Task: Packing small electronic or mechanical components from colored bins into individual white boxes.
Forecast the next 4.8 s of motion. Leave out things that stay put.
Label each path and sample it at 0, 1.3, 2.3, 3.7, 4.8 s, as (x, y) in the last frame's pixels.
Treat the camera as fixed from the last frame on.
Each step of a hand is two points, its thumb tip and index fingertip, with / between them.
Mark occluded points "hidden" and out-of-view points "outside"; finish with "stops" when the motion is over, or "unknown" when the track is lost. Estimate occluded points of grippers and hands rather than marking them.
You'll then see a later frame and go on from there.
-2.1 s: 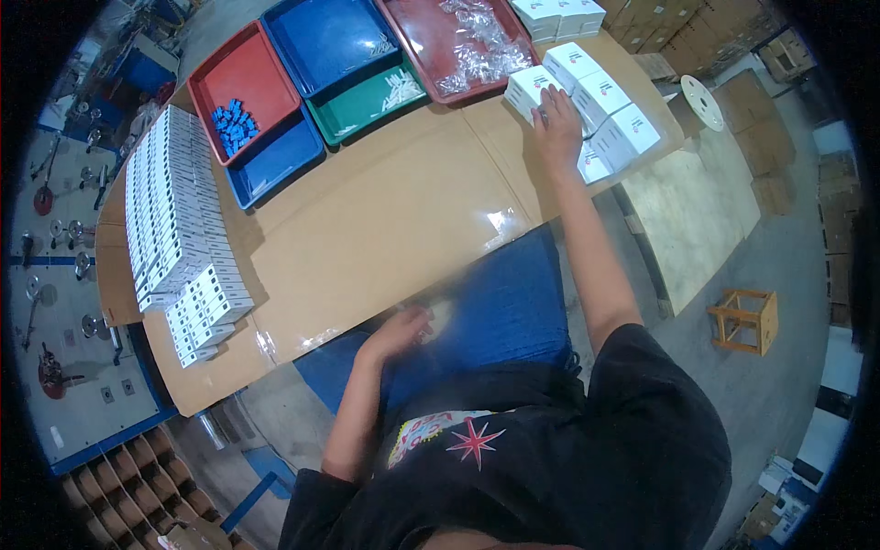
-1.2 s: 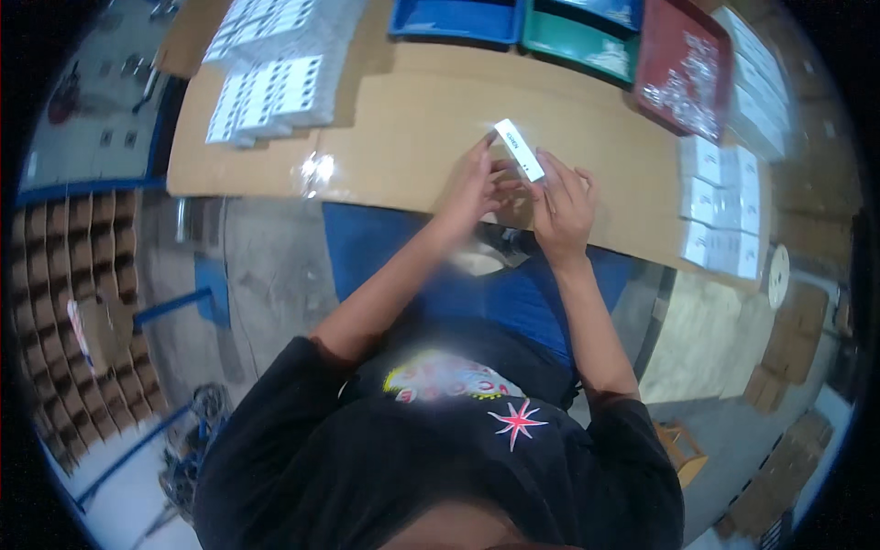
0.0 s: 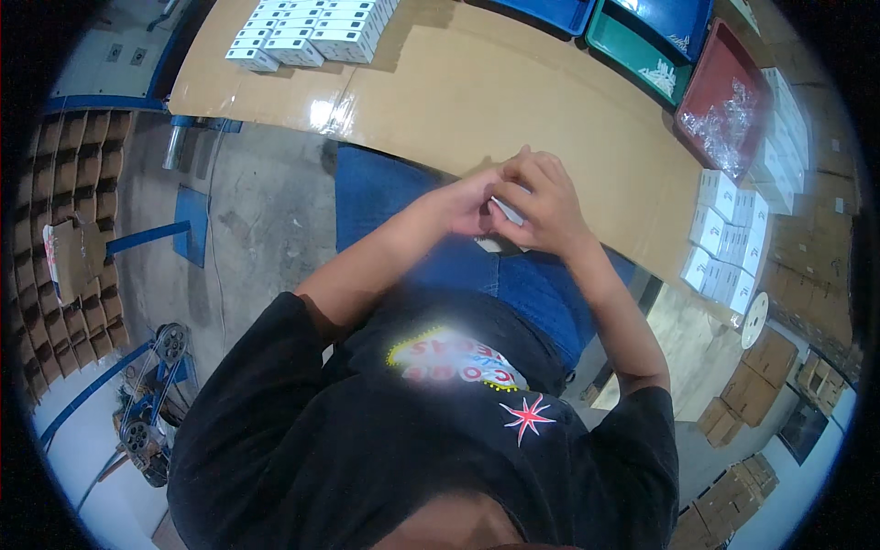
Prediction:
white box base with printed insert: (506, 210) (532, 167) (524, 137) (535, 128) (535, 128)
white box lid: (509, 212) (584, 193) (585, 169) (593, 153) (593, 153)
left hand: (520, 160)/(545, 178) (514, 123)/(557, 154) (512, 164)/(512, 102) (500, 144)/(496, 98) (549, 171)/(548, 148)
right hand: (498, 208)/(499, 191) (562, 179)/(584, 177) (576, 187)/(607, 152) (685, 128)/(688, 130) (563, 179)/(563, 164)

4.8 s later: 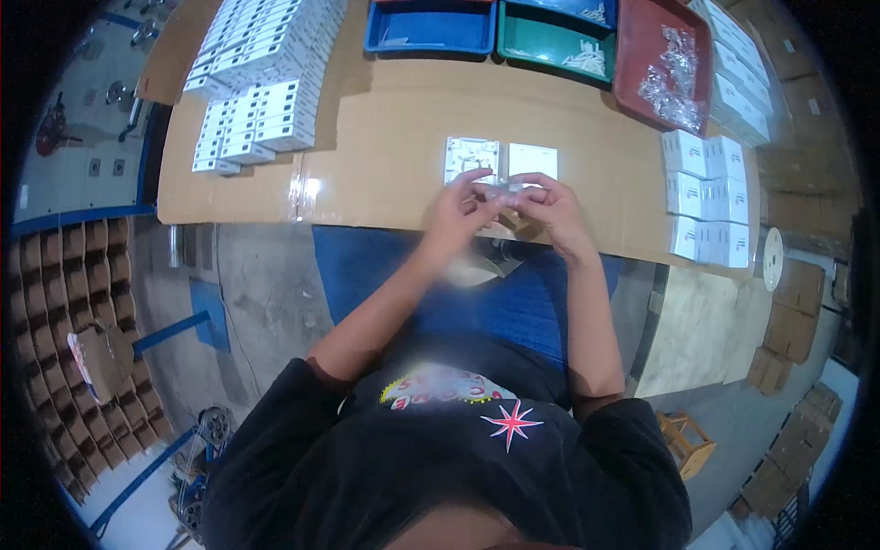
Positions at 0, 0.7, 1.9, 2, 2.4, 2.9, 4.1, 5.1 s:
small clear plastic bag: (498, 191) (489, 197) hidden hidden hidden (464, 189) (479, 186) hidden
white plastic wall anchor: hidden hidden hidden hidden (571, 59) (507, 177) (492, 181) hidden
left hand: (497, 199)/(493, 176) (479, 192)/(486, 193) (460, 187)/(464, 202) (460, 187)/(465, 200) (457, 188)/(463, 200) (461, 173)/(472, 188) (476, 182)/(484, 184) (463, 194)/(468, 195)
right hand: (515, 200)/(512, 185) (497, 196)/(496, 198) (552, 56)/(553, 53) (552, 52)/(556, 50) (554, 51)/(557, 49) (498, 179)/(498, 174) (492, 182)/(492, 178) (531, 56)/(529, 53)

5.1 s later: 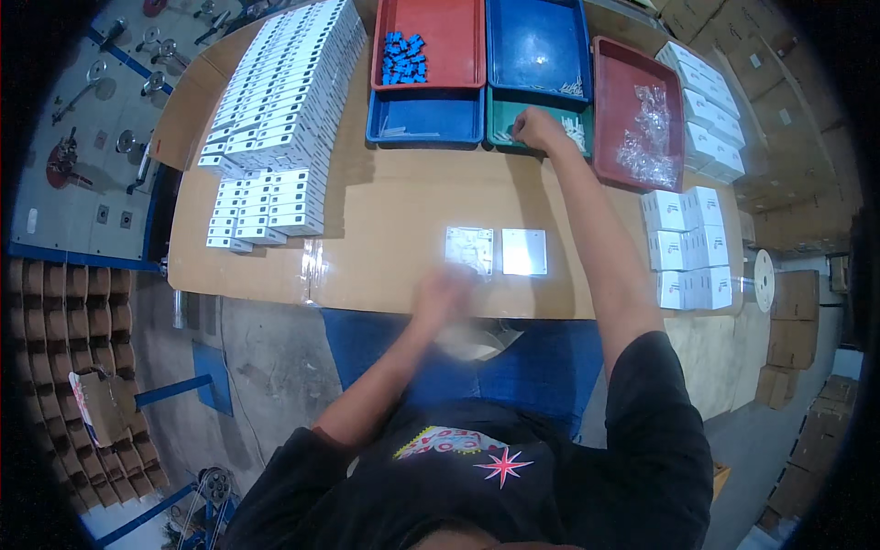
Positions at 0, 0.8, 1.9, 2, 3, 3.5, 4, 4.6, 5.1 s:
white plastic wall anchor: (513, 131) (513, 213) (488, 267) (488, 268) hidden hidden hidden hidden hidden
left hand: (462, 276)/(467, 277) (468, 269)/(479, 274) (475, 270)/(481, 267) (475, 270)/(481, 267) (471, 268)/(478, 261) (470, 270)/(473, 264) (458, 276)/(462, 273) (458, 281)/(462, 279) (464, 273)/(469, 272)
right hand: (517, 136)/(516, 132) (519, 219)/(514, 213) (490, 272)/(491, 267) (490, 272)/(492, 266) (491, 265)/(490, 261) (492, 255)/(493, 254) (564, 96)/(568, 95) (566, 86)/(568, 84) (544, 140)/(546, 137)

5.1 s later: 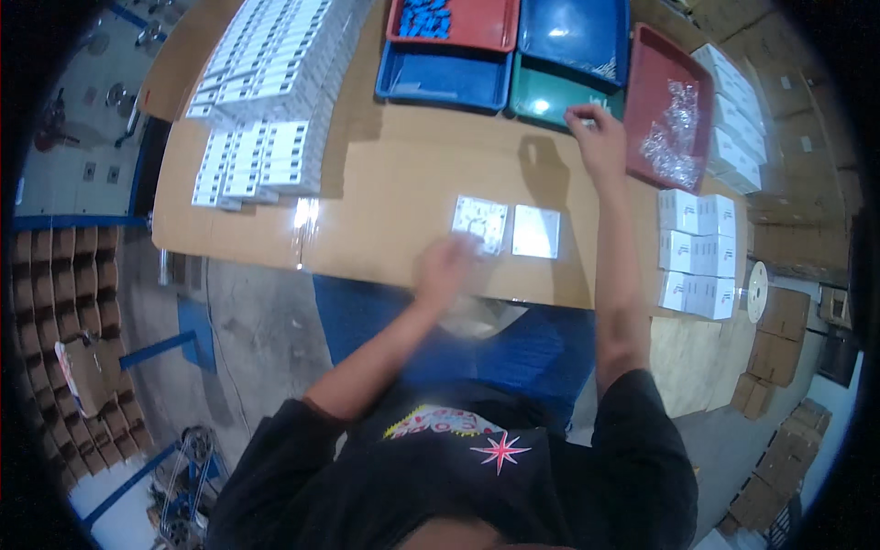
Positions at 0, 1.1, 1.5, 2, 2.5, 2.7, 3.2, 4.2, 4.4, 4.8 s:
small metal screw: (573, 120) (503, 236) (491, 239) hidden hidden hidden hidden hidden hidden hidden
small metal screw: hidden hidden hidden hidden hidden hidden (597, 63) (553, 169) (522, 221) (501, 235)
right hand: (570, 116)/(571, 113) (507, 240)/(509, 233) (497, 239)/(498, 232) (492, 247)/(493, 238) (507, 237)/(507, 234) (534, 194)/(534, 192) (599, 64)/(595, 57) (555, 173)/(553, 166) (526, 222)/(526, 213) (504, 236)/(506, 229)

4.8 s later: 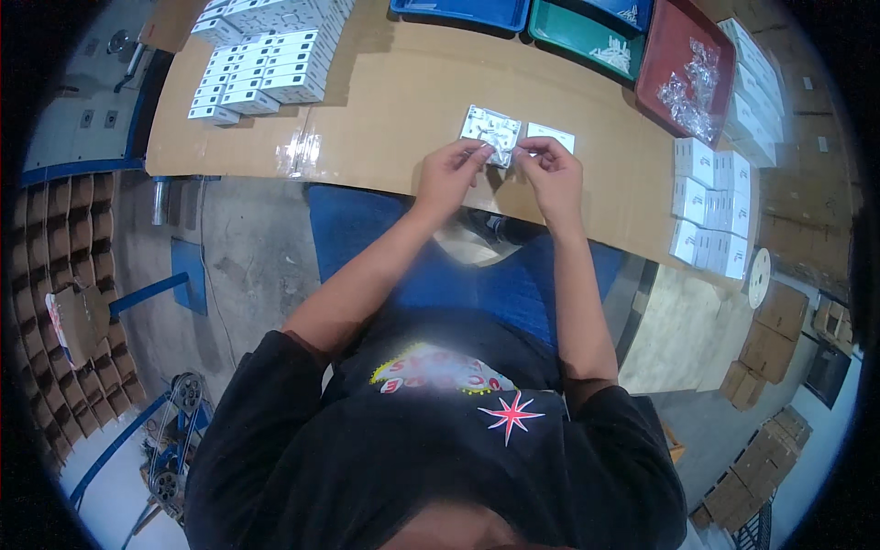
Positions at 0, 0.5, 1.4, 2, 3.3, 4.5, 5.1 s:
thin pale pin: hidden hidden hidden hidden (468, 15) (514, 153) (512, 153)
right hand: (515, 151)/(517, 146) (508, 150)/(512, 147) (504, 155)/(505, 154) (508, 126)/(511, 129) (477, 17)/(472, 13) (527, 155)/(525, 153) (524, 153)/(522, 152)

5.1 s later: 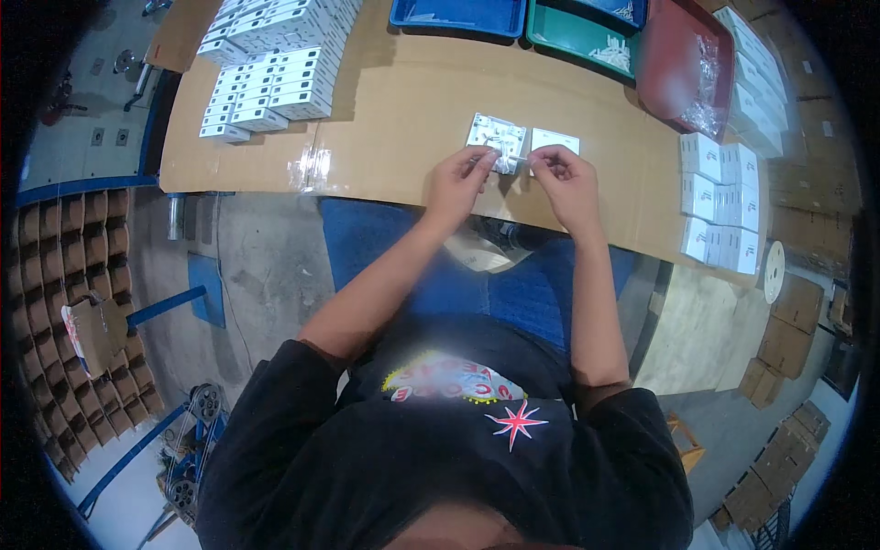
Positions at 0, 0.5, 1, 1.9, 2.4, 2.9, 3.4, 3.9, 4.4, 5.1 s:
small clear plastic bag: (502, 162) (502, 163) (501, 165) (495, 173) (496, 173) (494, 173) (495, 156) (489, 146) (492, 147) (498, 148)
left hand: (494, 159)/(496, 157) (497, 161)/(497, 158) (503, 167)/(498, 157) (490, 158)/(496, 154) (494, 162)/(497, 157) (494, 163)/(498, 160) (490, 154)/(490, 139) (475, 138)/(477, 129) (479, 147)/(482, 135) (485, 144)/(479, 137)
right hand: (530, 160)/(528, 158) (528, 163)/(528, 160) (523, 156)/(526, 150) (504, 179)/(505, 171) (505, 174)/(506, 171) (501, 172)/(503, 171) (518, 156)/(519, 151) (504, 153)/(501, 140) (507, 154)/(504, 147) (515, 149)/(516, 146)

